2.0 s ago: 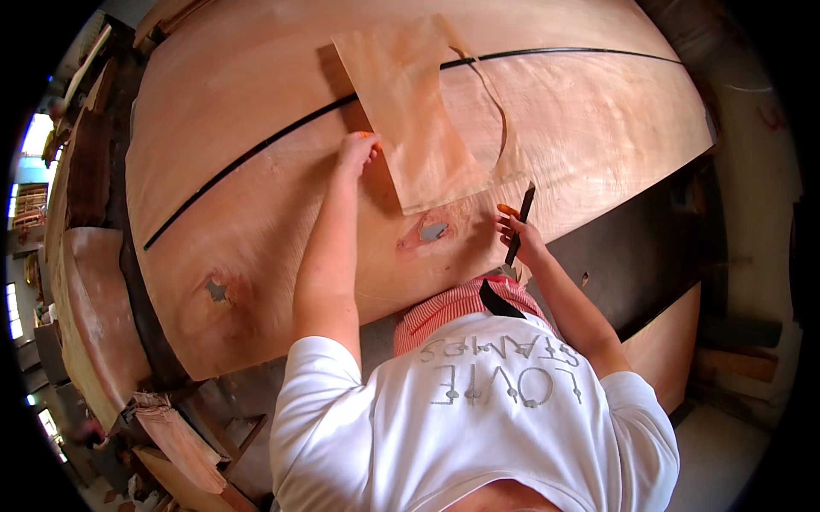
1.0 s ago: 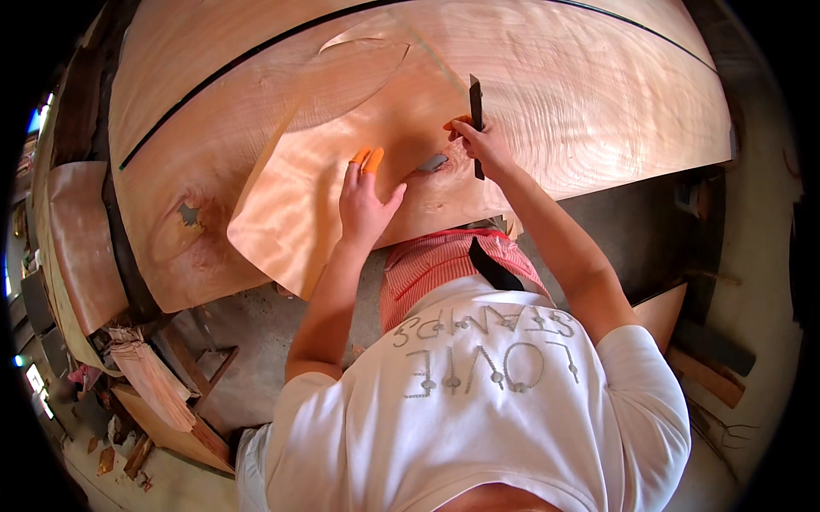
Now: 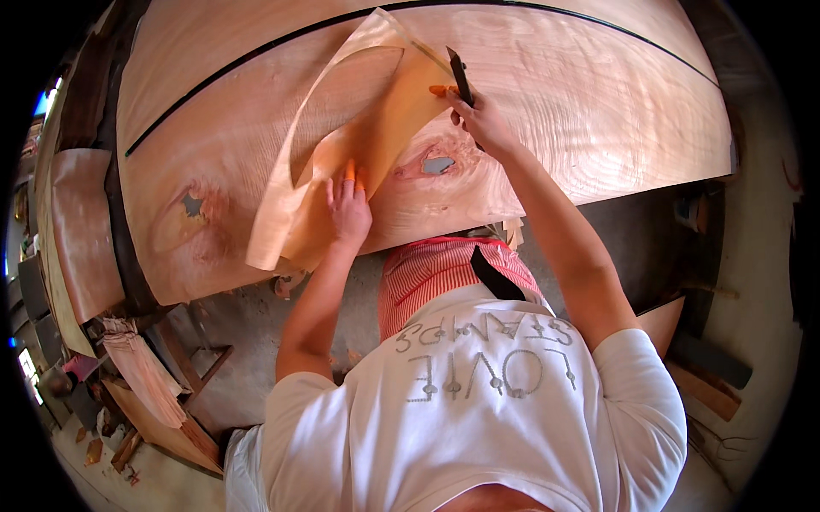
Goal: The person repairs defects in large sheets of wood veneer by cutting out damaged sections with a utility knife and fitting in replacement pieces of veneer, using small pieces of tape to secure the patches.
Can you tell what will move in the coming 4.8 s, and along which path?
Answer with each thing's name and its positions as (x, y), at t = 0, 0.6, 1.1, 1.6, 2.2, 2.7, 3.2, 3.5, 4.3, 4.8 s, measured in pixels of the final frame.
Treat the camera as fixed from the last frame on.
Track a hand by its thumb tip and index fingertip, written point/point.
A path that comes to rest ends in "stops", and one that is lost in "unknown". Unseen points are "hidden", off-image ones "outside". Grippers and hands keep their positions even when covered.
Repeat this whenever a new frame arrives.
veneer offcut sheet with cut-outs: (348, 141) (365, 144) (361, 143) (361, 147) (361, 147) (361, 147) (361, 147) (361, 147) (355, 137) (449, 56)
black utility knife: (464, 90) (493, 174) (415, 183) (485, 168) (411, 151) (464, 129) (493, 196) (522, 185) (488, 89) (506, 149)
left hand: (360, 193)/(360, 169) (388, 181)/(370, 156) (383, 172)/(373, 153) (400, 174)/(372, 151) (402, 176)/(373, 152) (415, 175)/(411, 150) (412, 175)/(412, 151) (410, 175)/(412, 151) (377, 206)/(375, 177) (422, 158)/(416, 134)
right hand: (449, 93)/(436, 90) (483, 181)/(485, 187) (430, 200)/(427, 196) (513, 163)/(477, 169) (436, 135)/(403, 156) (489, 132)/(478, 129) (501, 212)/(502, 210) (515, 187)/(515, 179) (471, 104)/(476, 98) (494, 157)/(495, 151)

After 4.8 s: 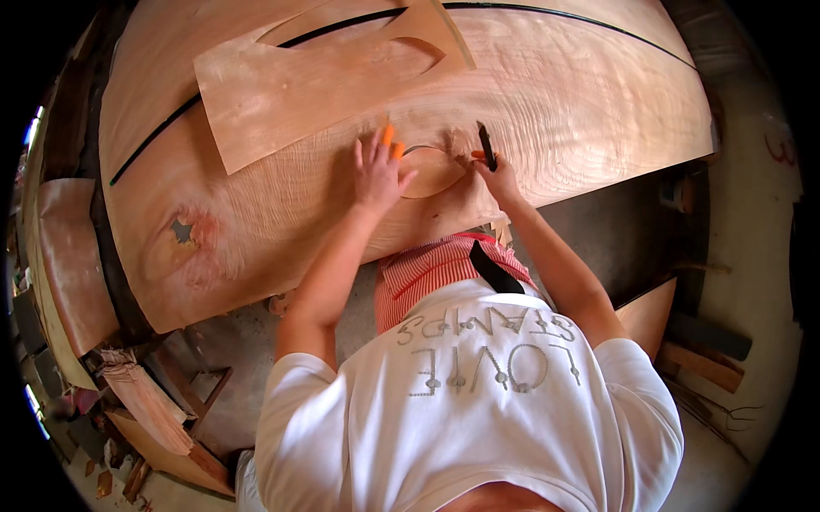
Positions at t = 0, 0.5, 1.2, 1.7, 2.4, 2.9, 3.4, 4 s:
black utility knife: (488, 151) (467, 151) (471, 154) (458, 164) (458, 147) (462, 153) (461, 156) (558, 165)
oval veneer patch: (427, 172) (419, 172) (417, 178) (422, 193) (423, 169) stops
left hand: (407, 168)/(399, 145) (395, 169)/(393, 171) (381, 187)/(380, 188) (385, 196)/(385, 196) (375, 214)/(362, 202) (404, 214)/(386, 185) unknown
right hand: (477, 160)/(478, 154) (455, 162)/(460, 164) (459, 163)/(461, 166) (447, 182)/(456, 180) (447, 158)/(453, 158) (448, 159)/(454, 157) (447, 158)/(452, 155) (550, 154)/(548, 152)

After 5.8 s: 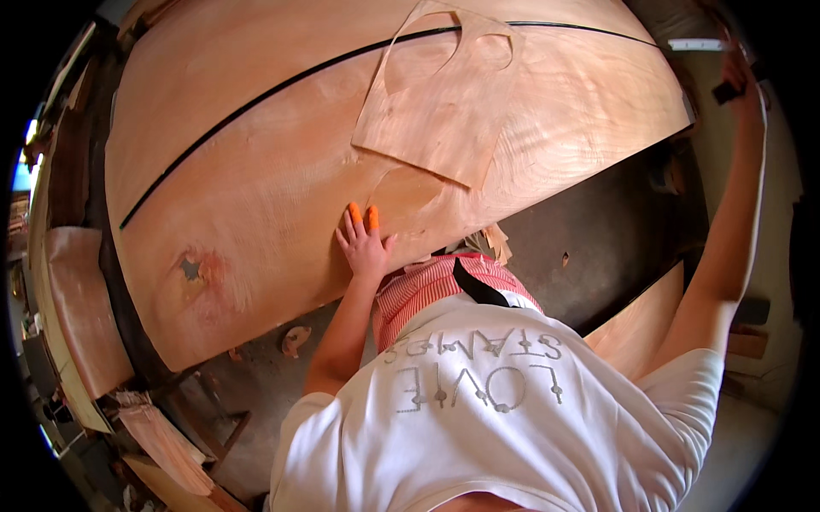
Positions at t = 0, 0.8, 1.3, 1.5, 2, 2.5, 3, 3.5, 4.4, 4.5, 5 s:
black utility knife: (733, 87) (425, 209) (378, 194) (370, 198) (369, 200) (366, 196) (371, 194) (388, 192) (475, 195) stops
white tape strip: (696, 45) (412, 220) (404, 223) (405, 222) (409, 223) (391, 214) (372, 205) (381, 208) (451, 184) stops
left hand: (391, 237)/(372, 210) (388, 236)/(368, 212) (389, 235)/(369, 209) (389, 234)/(370, 210) (377, 233)/(355, 214) (388, 235)/(361, 207) (387, 235)/(361, 208) (391, 233)/(364, 209) (437, 231)/(426, 199) stops

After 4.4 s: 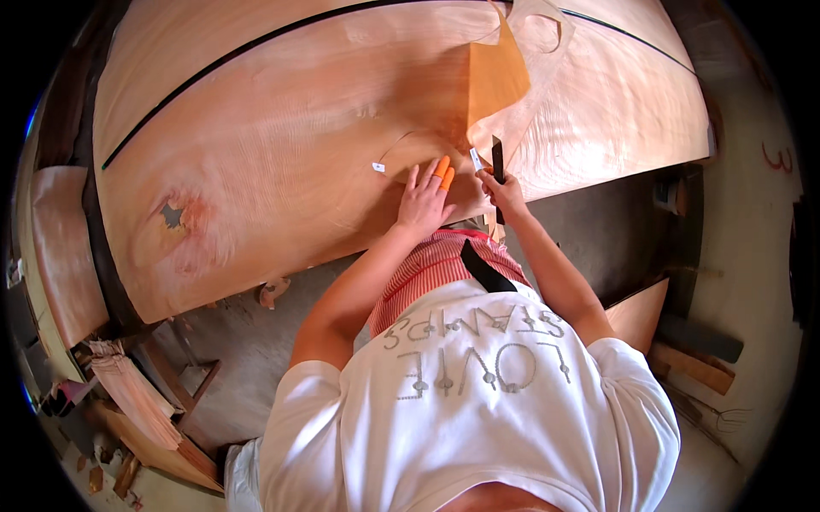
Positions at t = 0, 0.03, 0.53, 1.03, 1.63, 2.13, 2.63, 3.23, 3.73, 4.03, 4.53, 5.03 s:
black utility knife: (498, 177) (499, 177) (494, 174) (494, 175) (498, 177) (486, 171) (479, 167) (487, 185) (497, 161) (435, 134) (436, 139) (449, 171)
white tape strip: (475, 160) (478, 160) (475, 162) (475, 164) (479, 166) (468, 162) (471, 166) (475, 171) (476, 162) (417, 136) (425, 135) (434, 162)
left hand: (452, 206)/(447, 170) (454, 207)/(451, 171) (453, 200)/(448, 165) (448, 197)/(436, 160) (427, 188)/(422, 155) (444, 201)/(438, 165) (460, 201)/(461, 167) (455, 194)/(461, 165) (445, 192)/(445, 159) (417, 184)/(411, 155) (411, 160)/(409, 151) (437, 207)/(433, 181)
right hand: (480, 174)/(479, 178) (481, 174)/(481, 178) (478, 174)/(477, 177) (478, 178)/(480, 181) (481, 180)/(482, 182) (471, 176)/(474, 181) (465, 175)/(468, 177) (471, 187)/(472, 195) (486, 174)/(486, 178) (424, 146)/(427, 150) (437, 145)/(444, 149) (441, 186)/(444, 192)

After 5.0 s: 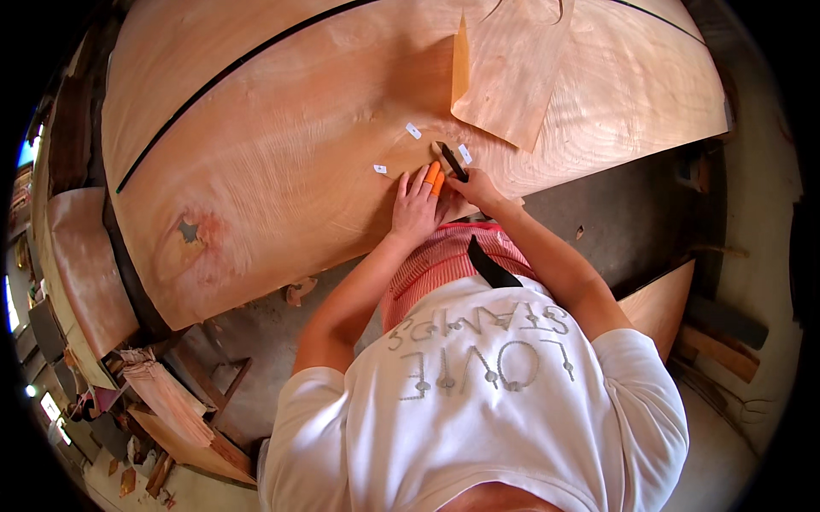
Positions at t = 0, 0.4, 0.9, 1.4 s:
black utility knife: (455, 165) (488, 170) (438, 148) (439, 150)
white tape strip: (436, 159) (445, 182) stops
left hand: (443, 203)/(438, 178) (450, 233)/(449, 218) (384, 174)/(379, 172) (383, 175)/(378, 175)
right hand: (448, 181)/(452, 187) (475, 176)/(475, 189) (426, 153)/(427, 164) (427, 157)/(426, 166)

